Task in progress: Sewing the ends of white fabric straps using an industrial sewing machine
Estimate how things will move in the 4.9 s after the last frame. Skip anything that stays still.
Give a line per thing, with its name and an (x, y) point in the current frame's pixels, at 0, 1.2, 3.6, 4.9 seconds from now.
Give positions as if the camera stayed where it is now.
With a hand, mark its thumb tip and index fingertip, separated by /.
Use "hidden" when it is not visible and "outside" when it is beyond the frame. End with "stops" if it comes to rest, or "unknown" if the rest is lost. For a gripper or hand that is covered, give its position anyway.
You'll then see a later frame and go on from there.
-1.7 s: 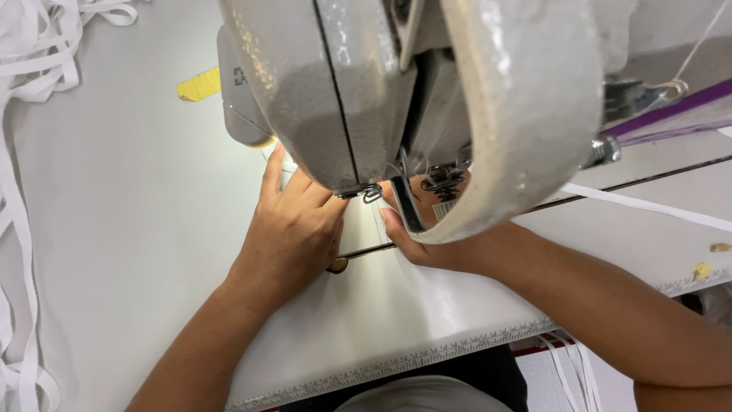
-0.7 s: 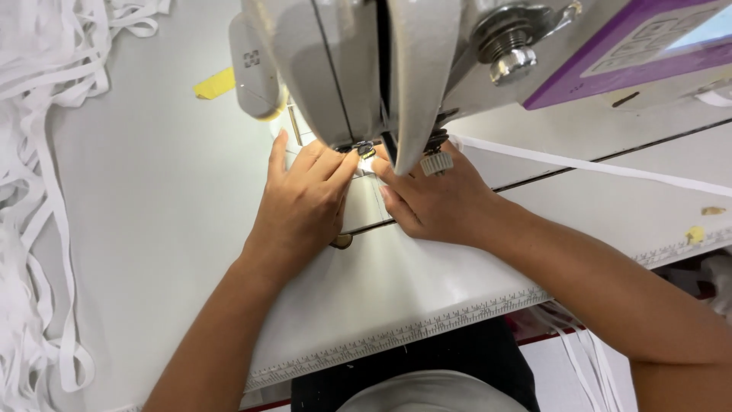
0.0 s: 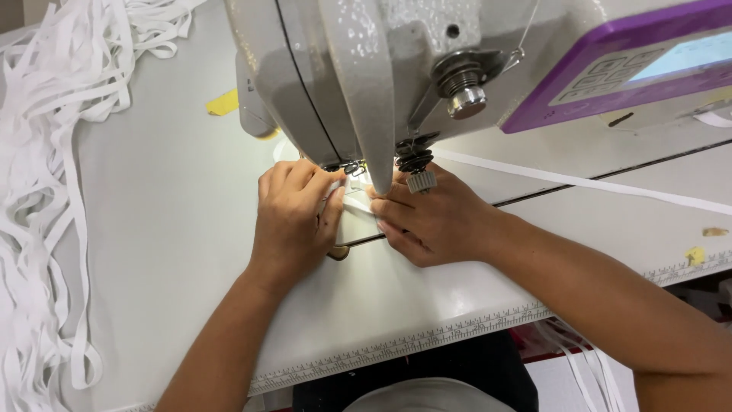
white fabric strap: (560, 179) (546, 242) (289, 161) (204, 271)
left hand: (336, 188)/(342, 183) (359, 364)/(373, 352) (31, 356)/(4, 329) outside
right hand: (383, 226)/(379, 217) (396, 346)/(387, 357) unknown

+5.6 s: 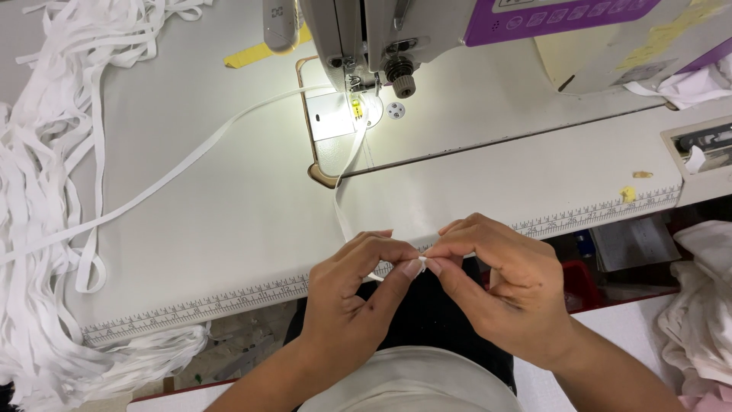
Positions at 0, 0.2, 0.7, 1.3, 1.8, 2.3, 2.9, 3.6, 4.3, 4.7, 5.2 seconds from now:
left hand: (412, 261)/(418, 262) (402, 258)/(415, 266) (404, 262)/(410, 268) (390, 253)/(404, 246) (389, 275)/(393, 277) (381, 255)/(382, 259) (371, 248)/(374, 257) (375, 248)/(378, 256) (374, 249)/(377, 254) (378, 252)/(380, 256) (343, 199)/(348, 199)
right hand: (431, 259)/(430, 260) (438, 253)/(436, 262) (425, 280)/(422, 266) (411, 256)/(401, 252) (402, 275)/(404, 288) (402, 268)/(402, 267) (401, 257)/(401, 243) (397, 249)/(394, 249) (389, 252)/(395, 262) (388, 250)/(394, 259) (419, 209)/(410, 213)

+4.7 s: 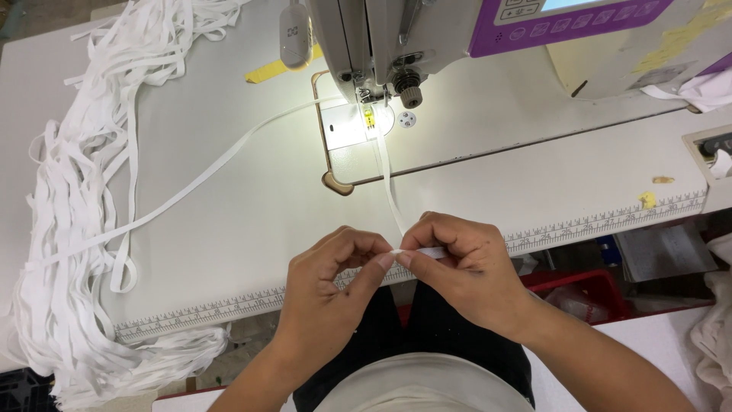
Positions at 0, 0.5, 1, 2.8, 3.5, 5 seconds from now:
white fabric strap: (261, 125) (261, 120) (245, 126) (246, 120) (247, 129) (248, 121)
left hand: (388, 256)/(390, 259) (356, 206)/(361, 205) (358, 146)/(353, 151) (329, 143)/(337, 159) (327, 145)/(345, 153) (326, 147)/(330, 169)
right hand: (399, 254)/(405, 263) (430, 214)/(421, 218) (434, 134)/(431, 116) (410, 142)/(408, 132) (412, 162)/(414, 146) (398, 146)/(407, 150)

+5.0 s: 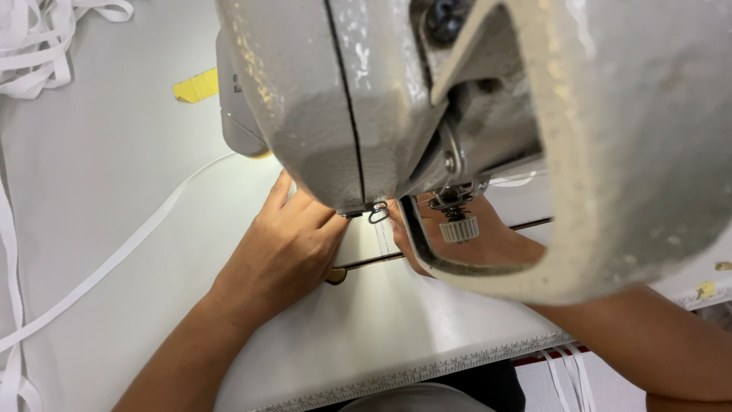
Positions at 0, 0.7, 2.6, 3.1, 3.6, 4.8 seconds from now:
white fabric strap: (189, 179) (187, 180) (185, 177) (184, 176) (190, 175) (146, 240)
left hand: (313, 212)/(321, 244) (319, 213)/(338, 223) (321, 207)/(337, 214) (318, 217)/(338, 208) (321, 202)/(341, 190) (235, 159)/(232, 160)
right hand: (413, 201)/(425, 206) (421, 188)/(429, 195) (415, 196)/(425, 195) (436, 163)/(405, 169) (402, 202)/(403, 182) (397, 218)/(397, 207)

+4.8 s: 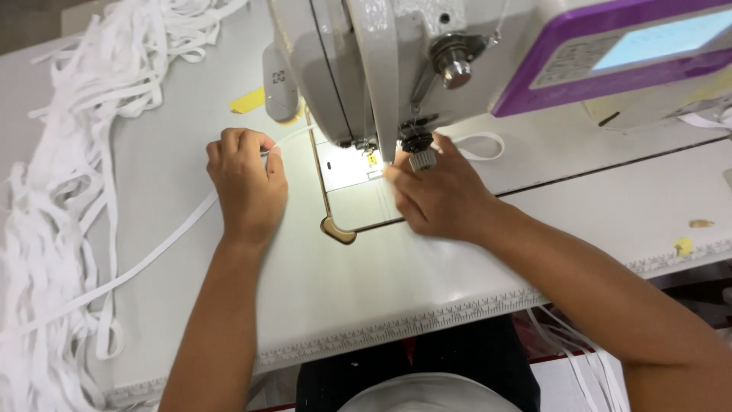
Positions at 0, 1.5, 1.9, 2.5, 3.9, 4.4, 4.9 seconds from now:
white fabric strap: (208, 203) outside outside outside hidden hidden hidden
left hand: (271, 155)/(269, 155) (535, 379)/(543, 399) (382, 350)/(393, 350) (352, 369)/(351, 371) (88, 301)/(58, 297) (94, 248)/(93, 246) (336, 130)/(348, 122)

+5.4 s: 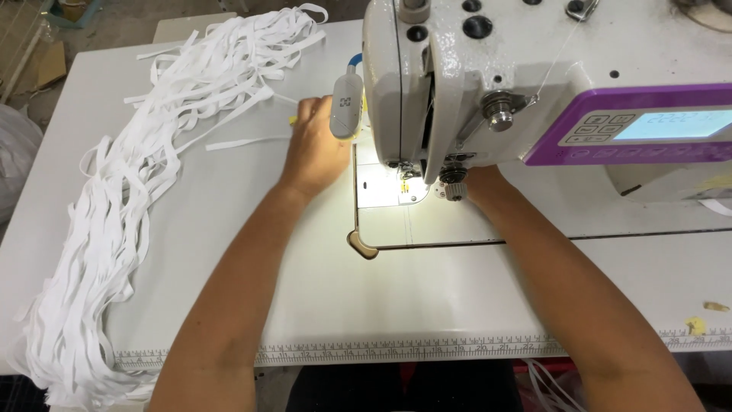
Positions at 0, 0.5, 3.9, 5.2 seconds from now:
white fabric strap: (280, 100) (335, 155) (372, 171) (455, 217)
left hand: (339, 133)/(347, 110) (256, 166)/(247, 174) (109, 284)/(119, 264) (407, 353)/(417, 354)
right hand: (485, 160)/(481, 169) (512, 168)/(510, 163) outside (436, 367)/(421, 354)

